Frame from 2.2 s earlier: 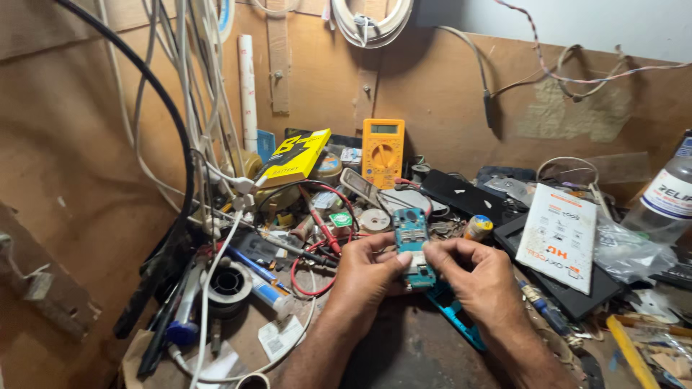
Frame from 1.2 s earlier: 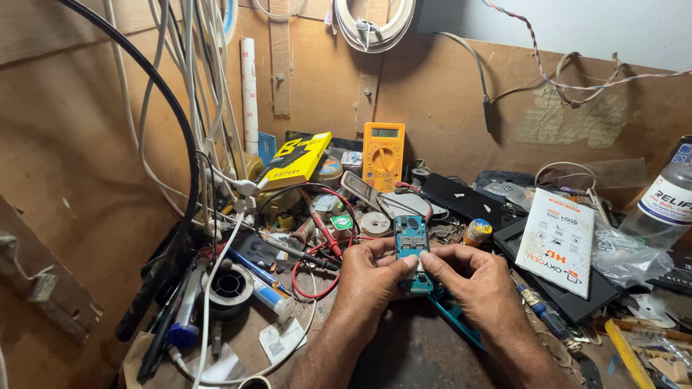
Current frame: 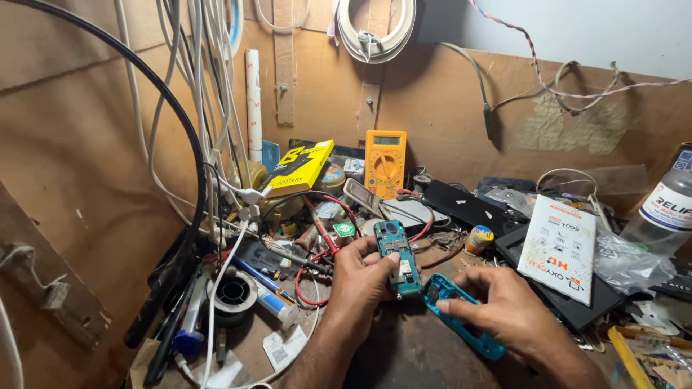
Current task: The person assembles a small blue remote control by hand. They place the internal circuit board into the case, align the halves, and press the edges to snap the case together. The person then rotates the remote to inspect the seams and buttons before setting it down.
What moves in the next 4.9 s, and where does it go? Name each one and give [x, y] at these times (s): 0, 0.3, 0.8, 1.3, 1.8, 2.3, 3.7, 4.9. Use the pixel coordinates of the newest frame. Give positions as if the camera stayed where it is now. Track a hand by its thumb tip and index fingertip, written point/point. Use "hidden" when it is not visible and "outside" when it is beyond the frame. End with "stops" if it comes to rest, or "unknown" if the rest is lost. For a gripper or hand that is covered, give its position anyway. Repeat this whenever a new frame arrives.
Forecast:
teal circuit board: [398, 259] [403, 264] [414, 271] hidden hidden hidden hidden hidden
blue plastic back case: [463, 317] [480, 276] [465, 264] [420, 261] [417, 264] [416, 269] [422, 268] [424, 251]
left hand: [395, 255]/[397, 246] [403, 260]/[401, 245] [386, 242]/[408, 249] [377, 238]/[410, 248] [381, 233]/[415, 247] [399, 243]/[411, 247] [390, 240]/[408, 246] [417, 253]/[412, 228]
right hand: [437, 304]/[448, 296] [472, 257]/[465, 260] [481, 246]/[456, 250] [410, 269]/[426, 240] [403, 273]/[421, 240] [422, 260]/[437, 241] [404, 286]/[424, 243] [426, 267]/[421, 234]

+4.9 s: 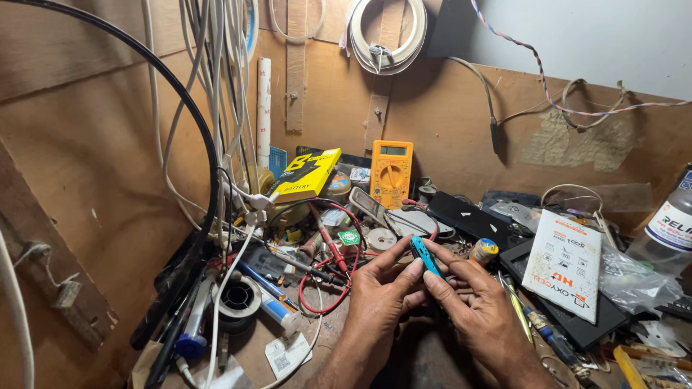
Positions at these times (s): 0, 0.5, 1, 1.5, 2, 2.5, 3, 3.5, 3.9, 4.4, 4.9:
blue plastic back case: [428, 263] [425, 266] [434, 266] [425, 265] [425, 277] [437, 279] [426, 274] [433, 269] [470, 254] [433, 269] [432, 291]
black front cover with keypad: hidden hidden [432, 280] [420, 283] [422, 270] [425, 267] [428, 263] [431, 260] [433, 266] [436, 263] hidden
left hand: [421, 264]/[416, 239] [417, 263]/[410, 237] [418, 258]/[420, 249] [410, 258]/[411, 253] [386, 239]/[398, 255] [420, 274]/[423, 262] [407, 269]/[408, 257] [416, 275]/[419, 259] [430, 295]/[414, 255] [421, 278]/[424, 263] [413, 286]/[419, 274]
right hand: [429, 279]/[425, 245] [424, 286]/[420, 248] [435, 278]/[432, 259] [432, 277]/[423, 263] [433, 293]/[429, 269] [437, 282]/[432, 268] [448, 281]/[448, 256] [465, 276]/[461, 241] [456, 276]/[465, 240] [440, 280]/[437, 265] [428, 292]/[434, 280]

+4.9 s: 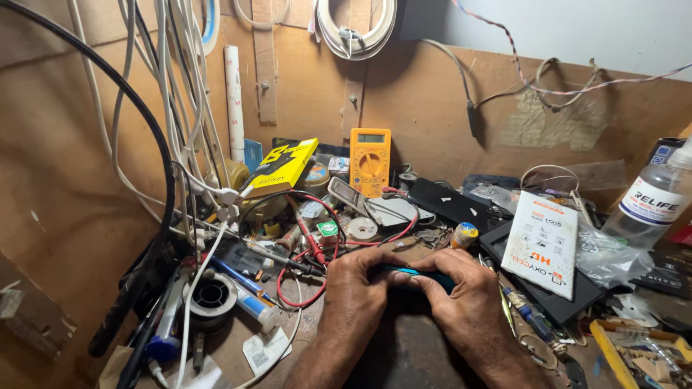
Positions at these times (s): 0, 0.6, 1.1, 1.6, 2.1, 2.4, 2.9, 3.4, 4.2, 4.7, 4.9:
blue plastic back case: [416, 278] [417, 277] [408, 278] [418, 281] [408, 282] [417, 275] [419, 280] [403, 283] [402, 277] [409, 270] [409, 270]
left hand: [397, 273]/[403, 261] [395, 275]/[394, 263] [395, 283]/[399, 271] [401, 279]/[401, 270] [385, 291]/[403, 272] [397, 269]/[397, 253] [405, 257]/[409, 249] [385, 248]/[395, 232] [399, 264]/[388, 232] [399, 255]/[400, 253] [397, 264]/[397, 257]
right hand: [412, 279]/[418, 266] [409, 283]/[416, 268] [408, 284]/[419, 274] [409, 287]/[417, 272] [424, 288]/[419, 279] [412, 283]/[417, 263] [413, 281]/[424, 265] [410, 279]/[400, 261] [409, 273]/[405, 262] stops

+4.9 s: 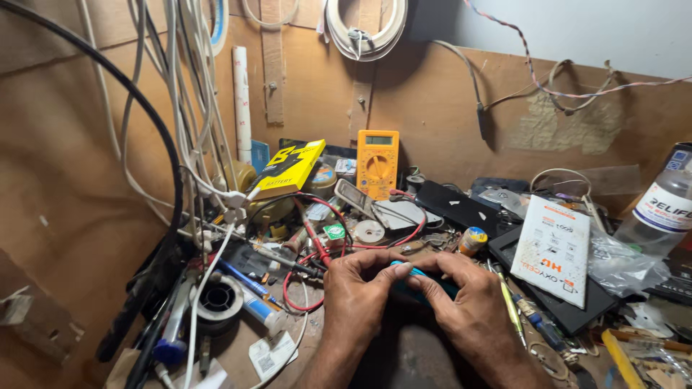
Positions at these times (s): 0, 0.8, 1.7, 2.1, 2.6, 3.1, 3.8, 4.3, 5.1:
blue plastic back case: [415, 273] [418, 275] [405, 259] [398, 269] [406, 271] [404, 266] [422, 278] [402, 266] [413, 263]
black front cover with keypad: hidden hidden [395, 270] [391, 275] [400, 277] [402, 281] [409, 279] [395, 273] [396, 273]
left hand: [403, 267]/[403, 261] [392, 258]/[396, 250] [370, 252]/[371, 228] [388, 244]/[382, 234] [402, 246]/[392, 228] [394, 241]/[394, 228] [427, 298]/[407, 232] [407, 265]/[387, 225] [398, 247]/[371, 235]
right hand: [415, 278]/[414, 261] [410, 284]/[417, 262] [432, 277]/[409, 269] [421, 289]/[408, 273] [426, 295]/[410, 271] [419, 285]/[405, 268] [426, 270]/[415, 255] [417, 268]/[403, 264] [414, 278]/[401, 263]

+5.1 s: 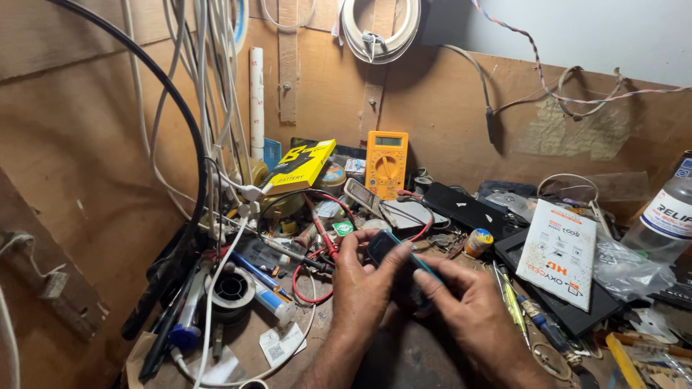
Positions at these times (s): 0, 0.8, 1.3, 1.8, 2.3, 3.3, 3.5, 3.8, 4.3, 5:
blue plastic back case: [419, 263] [441, 318] [435, 292] [430, 268] [427, 277] [414, 275] [414, 274] [419, 274] [410, 270] [411, 273]
black front cover with keypad: [402, 272] [410, 288] [410, 282] [416, 274] hidden hidden hidden hidden hidden hidden
left hand: [405, 247]/[379, 234] [404, 252]/[404, 244] [390, 248]/[390, 248] [411, 261]/[409, 254] [407, 276]/[413, 267] [392, 277]/[403, 268] [395, 277]/[402, 268] [399, 259]/[400, 251] [407, 263]/[392, 236] [408, 262]/[387, 233]
right hand: [420, 278]/[408, 263] [426, 275]/[416, 280] [420, 290]/[418, 265] [432, 276]/[429, 261] [426, 283]/[428, 269] [422, 282]/[420, 269] [429, 283]/[425, 273] [424, 278]/[431, 264] [414, 291]/[413, 273] [425, 280]/[419, 260]

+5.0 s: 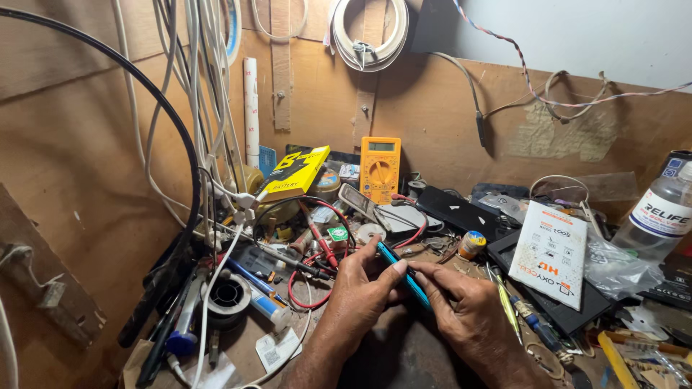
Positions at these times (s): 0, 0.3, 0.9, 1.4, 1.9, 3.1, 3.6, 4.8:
blue plastic back case: [405, 277] [406, 276] [409, 275] [416, 304] [405, 258] [403, 256] [406, 260] [435, 262]
black front cover with keypad: hidden hidden hidden [392, 266] [398, 269] [404, 275] [409, 275] [389, 271]
left hand: [403, 265]/[382, 237] [403, 264]/[384, 236] [408, 265]/[390, 232] [377, 253]/[375, 228] [391, 249]/[380, 234] [395, 237]/[395, 223] [404, 251]/[390, 222] [386, 252]/[395, 238]
right hand: [420, 282]/[413, 264] [421, 282]/[414, 264] [423, 275]/[417, 257] [427, 274]/[406, 273] [421, 287]/[414, 263] [414, 267]/[407, 258] [424, 274]/[413, 263] [462, 257]/[437, 256]

